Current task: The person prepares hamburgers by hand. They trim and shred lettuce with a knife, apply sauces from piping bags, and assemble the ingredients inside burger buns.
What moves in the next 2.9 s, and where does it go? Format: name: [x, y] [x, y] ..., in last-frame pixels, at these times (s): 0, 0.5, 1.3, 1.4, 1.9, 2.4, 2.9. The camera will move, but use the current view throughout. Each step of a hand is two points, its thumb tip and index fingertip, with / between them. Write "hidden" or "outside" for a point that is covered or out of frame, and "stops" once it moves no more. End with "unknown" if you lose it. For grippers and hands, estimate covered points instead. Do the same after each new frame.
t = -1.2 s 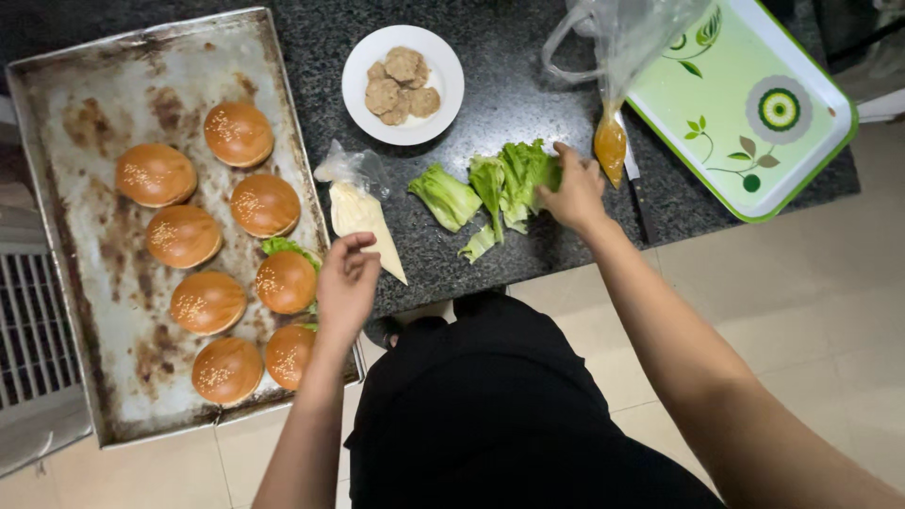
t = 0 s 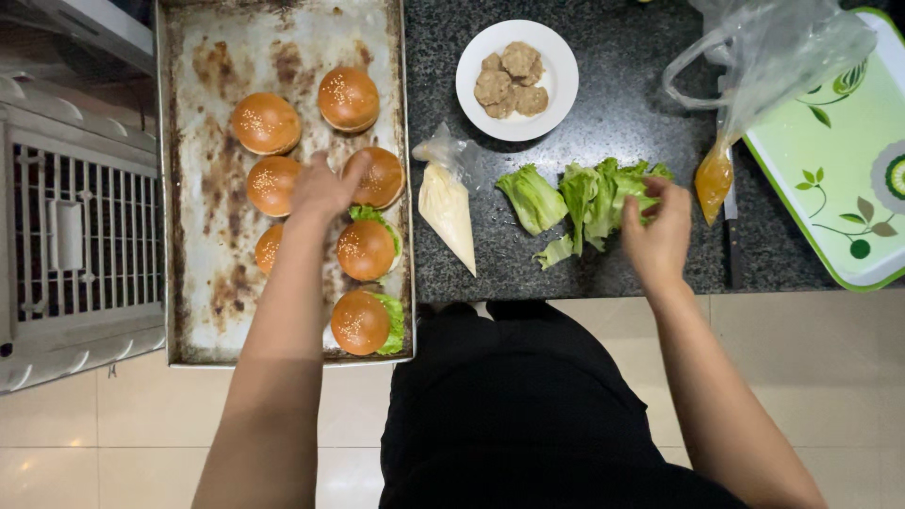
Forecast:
sesame burger bun: [375, 177] [364, 155] [547, 264] [554, 262] [576, 251] [547, 245] [526, 239]
piping bag of orange sauce: [714, 173] [714, 173] [714, 173] [714, 173] [714, 173] [735, 123] [669, 198]
left hand: [366, 165]/[317, 152] [379, 173]/[338, 126] [536, 313]/[522, 205] [538, 310]/[529, 211] [557, 296]/[541, 209] [531, 285]/[507, 206] [513, 283]/[483, 194]
right hand: [633, 199]/[651, 182] [587, 213]/[588, 203] [559, 226]/[536, 216] [569, 221]/[540, 217] [610, 186]/[580, 203] [712, 141]/[722, 143] [765, 126]/[721, 176]

